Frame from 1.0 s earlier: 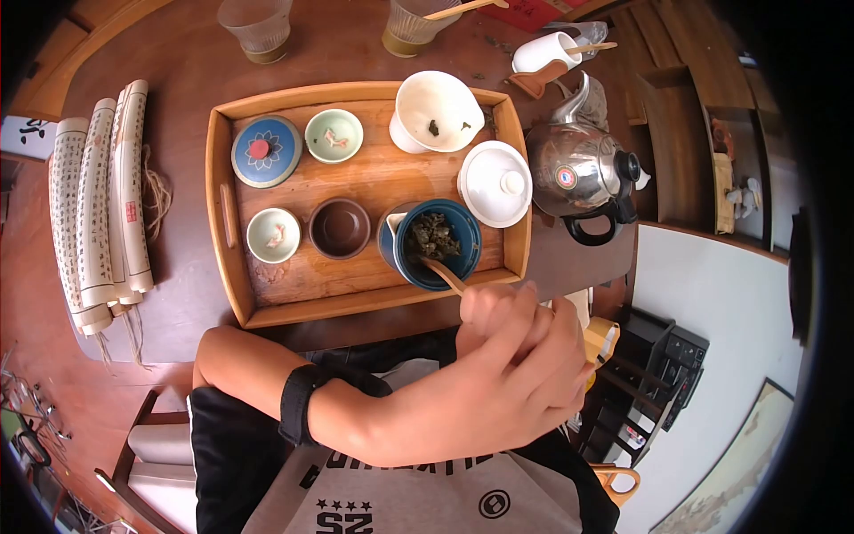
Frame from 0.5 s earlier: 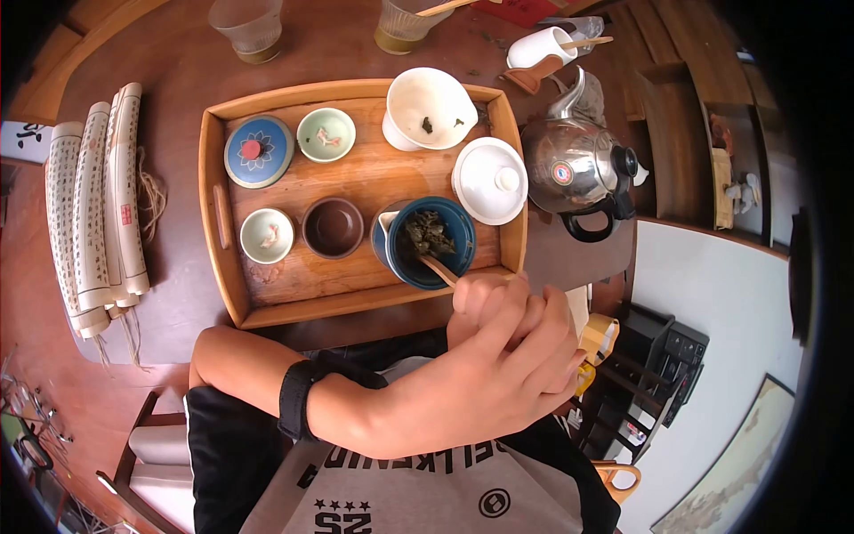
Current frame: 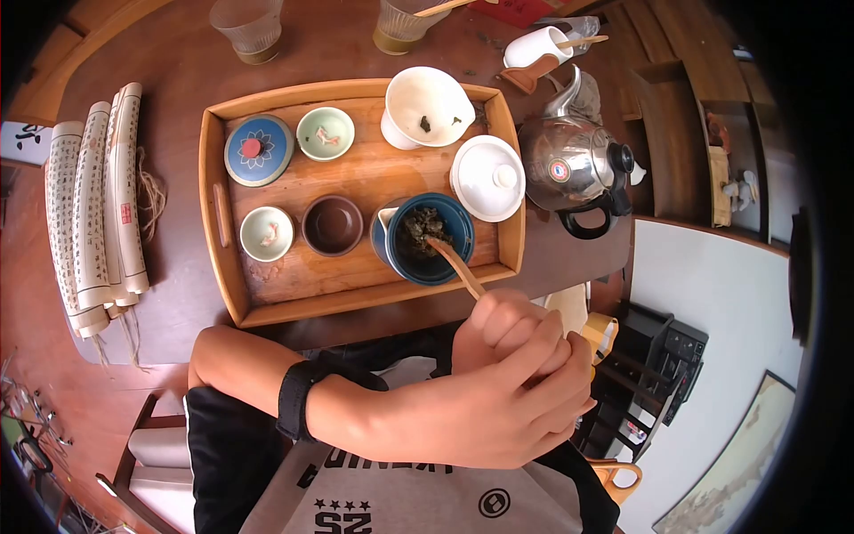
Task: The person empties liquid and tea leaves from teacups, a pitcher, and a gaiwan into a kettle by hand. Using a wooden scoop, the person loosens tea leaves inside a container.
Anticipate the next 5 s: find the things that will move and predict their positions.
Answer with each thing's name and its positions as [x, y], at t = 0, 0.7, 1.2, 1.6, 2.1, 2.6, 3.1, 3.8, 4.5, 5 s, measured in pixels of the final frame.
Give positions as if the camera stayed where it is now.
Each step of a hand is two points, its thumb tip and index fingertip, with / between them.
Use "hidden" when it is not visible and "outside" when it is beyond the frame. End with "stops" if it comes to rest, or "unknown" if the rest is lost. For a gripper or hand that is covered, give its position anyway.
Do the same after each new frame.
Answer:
wooden tea scoop: [463, 271] [446, 240] [446, 242] [444, 239] [453, 262] [440, 252] [449, 262] [459, 257] hidden hidden
left hand: [539, 405]/[549, 382] [536, 360]/[537, 334] [533, 357]/[541, 331] [531, 357]/[541, 329] [538, 401]/[531, 379] [531, 368]/[530, 343] [527, 391]/[524, 368] [531, 367]/[559, 347] [549, 399]/[591, 374] [541, 391]/[608, 366]
right hand: [543, 376]/[512, 362] [527, 349]/[499, 344] [522, 349]/[495, 345] [513, 348]/[485, 348] [505, 355]/[478, 356] [494, 360]/[469, 363] [483, 370]/[458, 372] [496, 357]/[457, 351] unknown

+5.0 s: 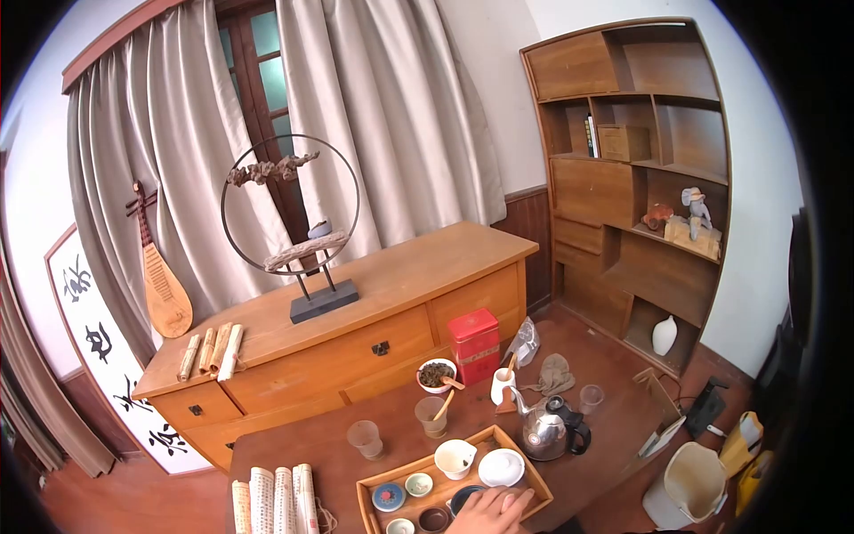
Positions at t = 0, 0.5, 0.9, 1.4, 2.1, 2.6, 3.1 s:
left hand: [518, 520]/[533, 490] [517, 519]/[528, 495] [517, 526]/[531, 495] [497, 506]/[495, 481] [473, 493]/[474, 484] [469, 492]/[467, 489] [450, 487]/[442, 486]
right hand: [452, 416]/[429, 418] [467, 425]/[445, 427] [468, 462]/[447, 464] [482, 508]/[461, 510] [563, 440]/[561, 436] [572, 414]/[578, 415] [572, 412]/[579, 415]

